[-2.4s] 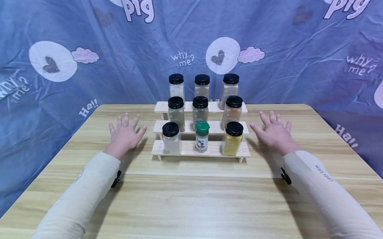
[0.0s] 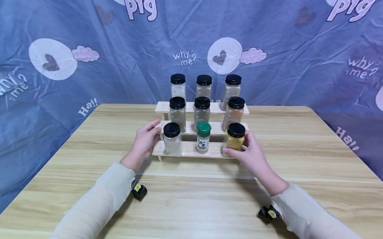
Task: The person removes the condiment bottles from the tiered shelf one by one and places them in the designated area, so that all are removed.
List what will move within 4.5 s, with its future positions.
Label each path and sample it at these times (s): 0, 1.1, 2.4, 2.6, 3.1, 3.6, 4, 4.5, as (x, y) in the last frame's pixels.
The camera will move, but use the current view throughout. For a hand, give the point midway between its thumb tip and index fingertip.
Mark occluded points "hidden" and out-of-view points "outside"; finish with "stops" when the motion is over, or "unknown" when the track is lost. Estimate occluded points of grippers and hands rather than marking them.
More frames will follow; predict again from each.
black-lidded jar of yellow spice: (235, 140) (236, 140) (263, 123) (273, 118) (278, 113) (273, 112) (267, 114) (262, 118)
right hand: (235, 142) (234, 144) (261, 127) (270, 121) (276, 115) (273, 115) (267, 118) (262, 122)

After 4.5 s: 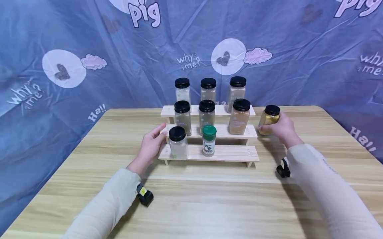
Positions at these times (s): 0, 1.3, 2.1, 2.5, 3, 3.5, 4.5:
right hand: (269, 123) (268, 121) (275, 98) (267, 98) (245, 113) (227, 129) (213, 145)

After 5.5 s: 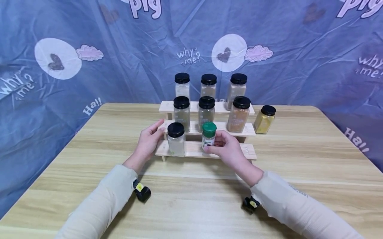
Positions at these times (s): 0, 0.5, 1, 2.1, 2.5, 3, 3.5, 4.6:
small green-capped spice shaker: (209, 137) (215, 133) (225, 128) (275, 112) (292, 109) (299, 109) (292, 112) (283, 120)
right hand: (211, 143) (216, 139) (227, 132) (277, 117) (293, 113) (298, 111) (293, 115) (287, 122)

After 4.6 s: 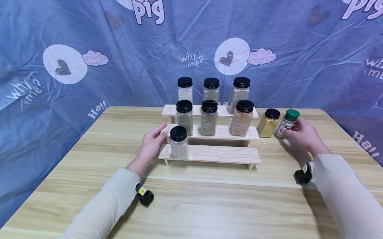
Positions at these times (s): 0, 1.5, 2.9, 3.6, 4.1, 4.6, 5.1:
right hand: (292, 125) (299, 117) (273, 109) (233, 127) (204, 141) (190, 143) (180, 145)

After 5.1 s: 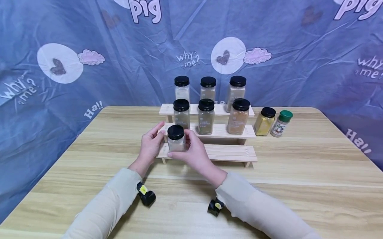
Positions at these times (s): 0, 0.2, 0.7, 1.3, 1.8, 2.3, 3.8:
black-lidded jar of white powder: (177, 141) (176, 141) (176, 141) (179, 142) (184, 141) (199, 138) (253, 138)
right hand: (177, 144) (175, 144) (175, 145) (177, 145) (183, 146) (196, 144) (251, 141)

